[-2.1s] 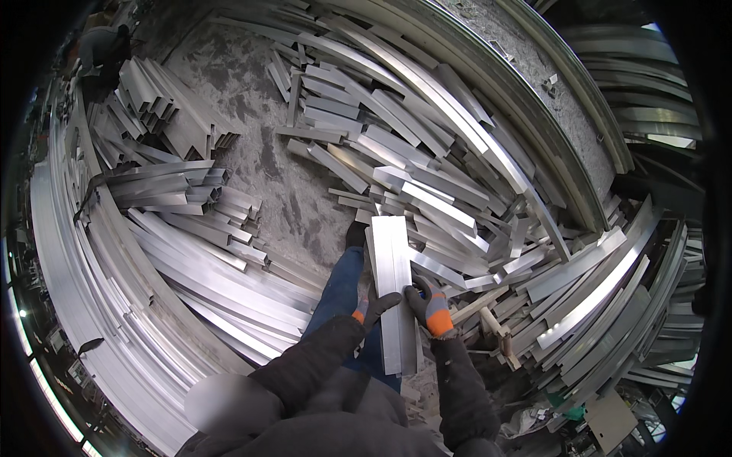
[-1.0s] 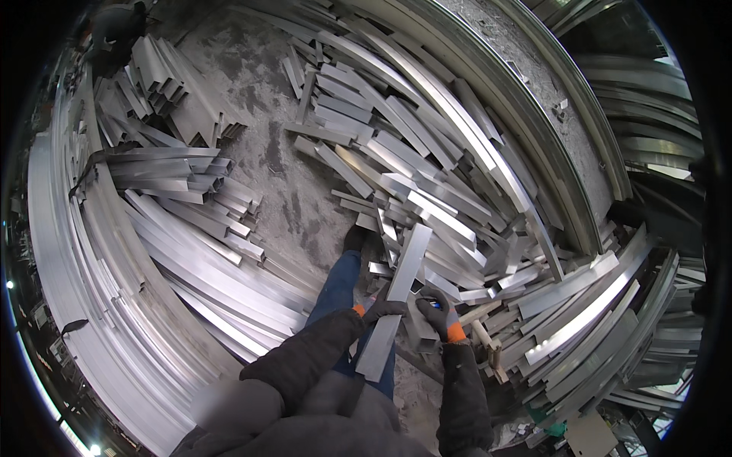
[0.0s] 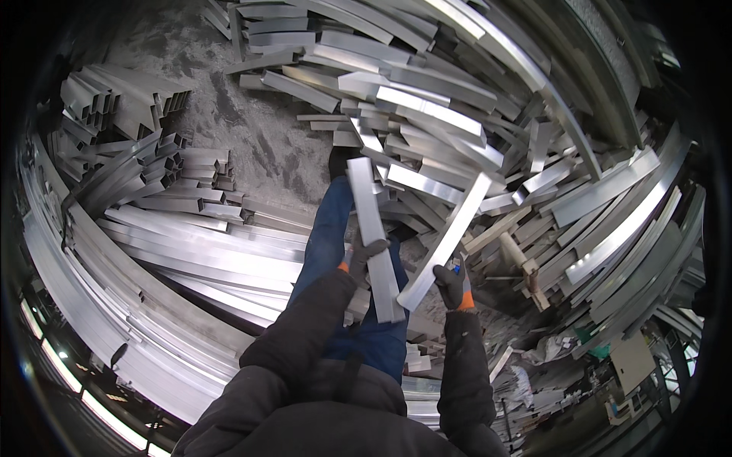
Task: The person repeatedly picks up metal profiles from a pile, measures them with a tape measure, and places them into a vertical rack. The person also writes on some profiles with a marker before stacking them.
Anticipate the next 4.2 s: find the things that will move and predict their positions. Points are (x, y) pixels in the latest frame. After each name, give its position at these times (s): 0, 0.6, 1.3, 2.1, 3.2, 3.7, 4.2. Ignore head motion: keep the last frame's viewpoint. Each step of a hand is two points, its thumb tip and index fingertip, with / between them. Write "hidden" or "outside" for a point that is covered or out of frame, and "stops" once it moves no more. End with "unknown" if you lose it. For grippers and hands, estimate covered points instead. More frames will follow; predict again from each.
short aluminium profile: (374, 240) (357, 210) (405, 258) (507, 397) (450, 413) (440, 417) (440, 411)
short aluminium profile: (446, 241) (367, 198) (452, 260) (410, 439) (431, 424) (426, 415) (427, 415)
tape measure: (454, 267) (386, 221) (427, 280) (396, 436) (420, 421) (416, 409) (420, 419)
left hand: (384, 245)/(381, 232) (369, 219)/(355, 198) (389, 251)/(395, 230) (506, 384)/(519, 365) (445, 414)/(451, 401) (436, 411)/(440, 404) (445, 409)/(450, 402)
right hand: (439, 268)/(443, 246) (382, 226)/(389, 206) (415, 286)/(438, 275) (404, 433)/(404, 432) (428, 420)/(423, 417) (428, 407)/(415, 406) (421, 420)/(422, 417)

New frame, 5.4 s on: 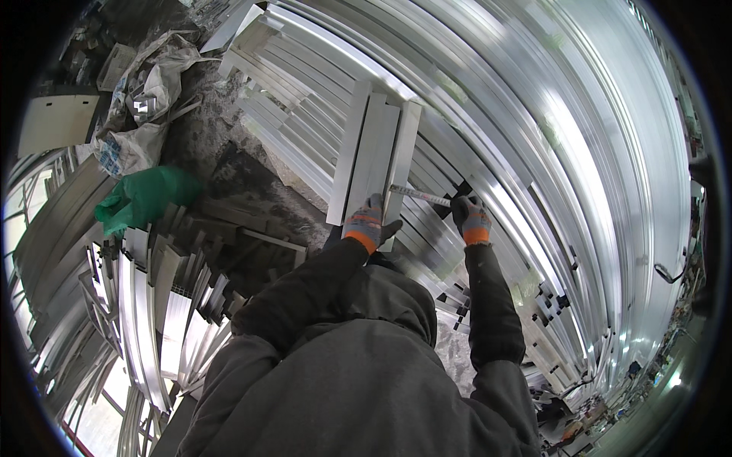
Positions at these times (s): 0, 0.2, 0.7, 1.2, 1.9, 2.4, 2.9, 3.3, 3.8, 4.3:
tape measure: (460, 206) (458, 204) (464, 207) (457, 203) (457, 199) (392, 299) (364, 340) (368, 348) (355, 349) (353, 310)
left hand: (397, 223)/(377, 201) (401, 223)/(379, 193) (395, 219)/(374, 195) (397, 220)/(372, 193) (402, 217)/(383, 195) (324, 334)/(321, 329) (347, 381)/(346, 376) (370, 377)/(372, 372) (331, 428)/(317, 431) outside
right hand: (455, 204)/(458, 203) (452, 201)/(458, 198) (458, 204)/(461, 201) (452, 201)/(457, 196) (452, 200)/(455, 194) (384, 302)/(390, 298) (362, 349)/(357, 340) (372, 361)/(363, 347) (357, 355)/(353, 351) (346, 309)/(343, 311)

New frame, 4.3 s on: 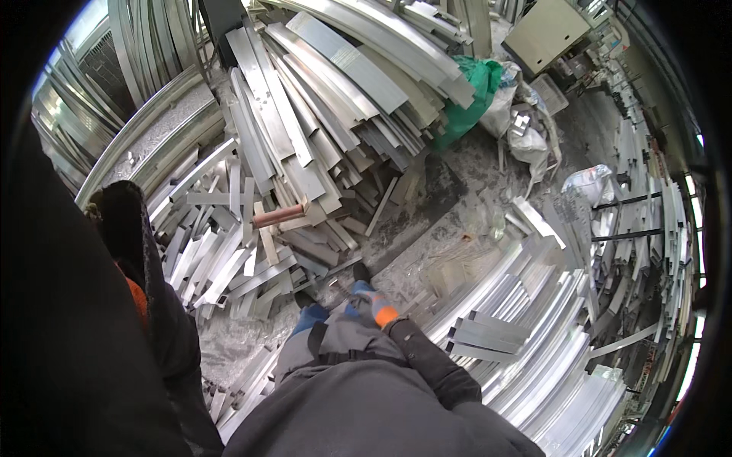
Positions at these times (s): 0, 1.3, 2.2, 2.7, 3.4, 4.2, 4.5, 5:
tape measure: (360, 302) (325, 296) (302, 294) (240, 337) (236, 336) (240, 335) (208, 303) (196, 308)
short shiny aluminium tube: hidden hidden (148, 278) (148, 278) (148, 278) (147, 281) (154, 300) (167, 313)
left hand: (152, 220)/(114, 108) (93, 422)/(88, 426) (99, 389)/(87, 386) (200, 331)/(204, 326) (178, 273)/(182, 276) (155, 276)/(157, 276) (167, 300)/(171, 298) (180, 312)/(186, 312)
right hand: (363, 295)/(356, 289) (317, 297)/(319, 297) (293, 293)/(302, 296) (234, 338)/(244, 341) (235, 331)/(236, 338) (239, 336)/(238, 341) (204, 301)/(210, 306) (191, 307)/(199, 307)

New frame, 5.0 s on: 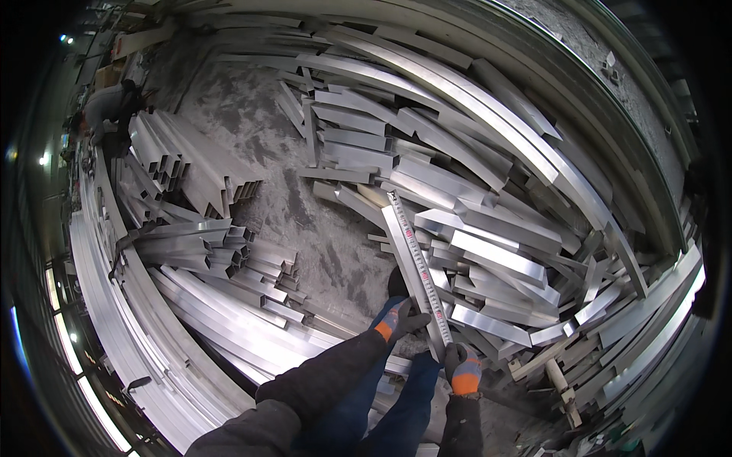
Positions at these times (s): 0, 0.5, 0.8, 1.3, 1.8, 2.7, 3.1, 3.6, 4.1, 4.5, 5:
tape measure: (453, 354) (469, 369) (473, 367) (476, 365) (468, 373) (410, 399) (410, 397) (427, 399) (432, 415) (428, 423) (429, 427)
short shiny aluminium tube: (412, 280) (412, 273) (418, 276) (422, 275) (422, 256) (445, 143) (440, 154) (415, 290) (443, 367) (452, 398) (444, 401)
short shiny aluminium tube: (452, 149) (452, 149) (452, 149) (452, 149) (452, 149) (453, 143) (445, 160) (427, 294) (451, 371) (458, 400) (458, 399)
left hand: (429, 316)/(426, 305) (421, 295)/(421, 290) (424, 295)/(425, 292) (430, 295)/(430, 289) (431, 277)/(429, 276) (465, 141)/(438, 156) (455, 153)/(453, 159) (413, 319)/(418, 309) (434, 397)/(436, 378) (444, 419)/(448, 395) (443, 419)/(443, 391)
right hand: (452, 345)/(453, 348) (470, 368)/(477, 362) (472, 366)/(480, 363) (478, 364)/(483, 363) (469, 368)/(462, 370) (413, 391)/(410, 390) (414, 389)/(409, 388) (430, 393)/(423, 392) (435, 409)/(427, 410) (435, 418)/(428, 419) (435, 421)/(428, 421)

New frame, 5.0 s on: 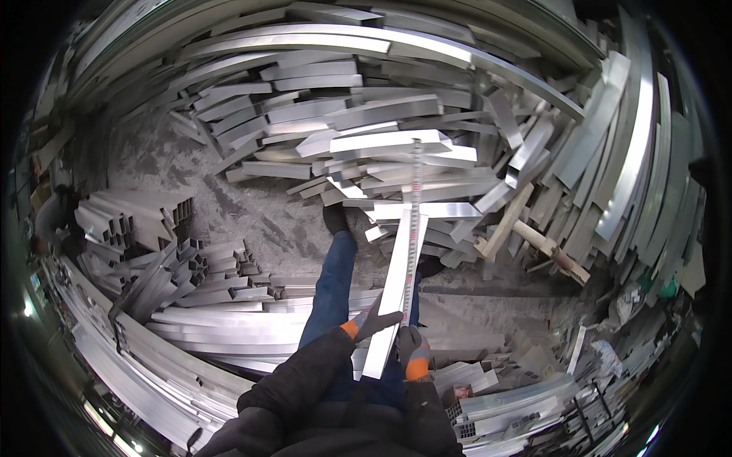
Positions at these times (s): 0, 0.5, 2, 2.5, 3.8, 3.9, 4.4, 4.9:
short shiny aluminium tube: (391, 297) (382, 297) (378, 279) (372, 283) (364, 280) (364, 280) (381, 277) (402, 293)
short shiny aluminium tube: (409, 291) hidden hidden hidden (362, 278) (363, 278) (381, 277) (406, 292)
left hand: (404, 318)/(398, 292) (394, 327)/(380, 289) (384, 301)/(386, 291) (373, 281)/(378, 273) (316, 235)/(333, 231) (313, 235)/(330, 230) (350, 249)/(370, 241) (391, 271)/(406, 268)
right hand: (407, 327)/(402, 330) (392, 332)/(392, 335) (387, 327)/(388, 318) (379, 341)/(387, 324) (400, 317)/(400, 307) (402, 316)/(401, 307) (448, 281)/(444, 283) (441, 318)/(434, 319)

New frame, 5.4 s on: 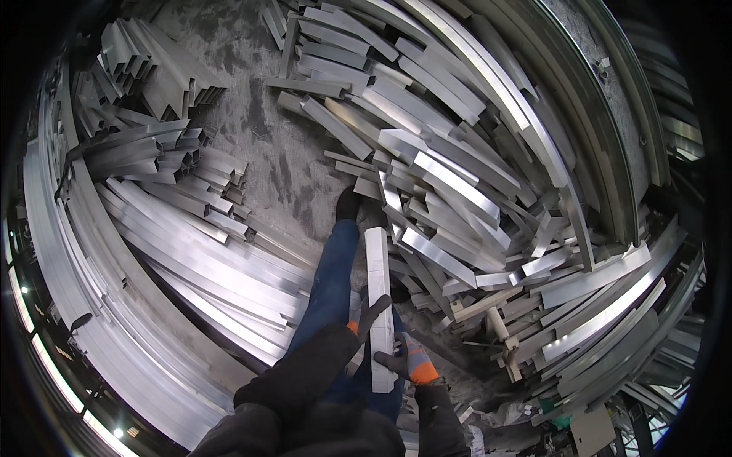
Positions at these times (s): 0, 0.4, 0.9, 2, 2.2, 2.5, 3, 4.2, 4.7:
short shiny aluminium tube: (379, 310) (359, 292) (354, 274) (351, 264) (351, 263) (350, 262) (349, 259) (357, 269) (359, 295)
short shiny aluminium tube: (387, 310) (368, 290) (364, 273) (361, 263) (361, 261) (360, 260) (360, 255) (368, 266) (372, 295)
left hand: (387, 299)/(386, 295) (360, 280)/(364, 277) (356, 269)/(354, 263) (353, 258)/(354, 256) (352, 255)/(356, 258) (350, 253)/(358, 255) (347, 249)/(361, 253) (354, 252)/(369, 255) (359, 283)/(376, 290)
right hand: (376, 355)/(394, 336) (406, 287)/(404, 291) (462, 149)/(467, 156) (502, 101)/(523, 98) (501, 102)/(517, 103) (498, 107)/(516, 106) (491, 104)/(508, 100) (367, 252)/(372, 254) (374, 284)/(374, 283)

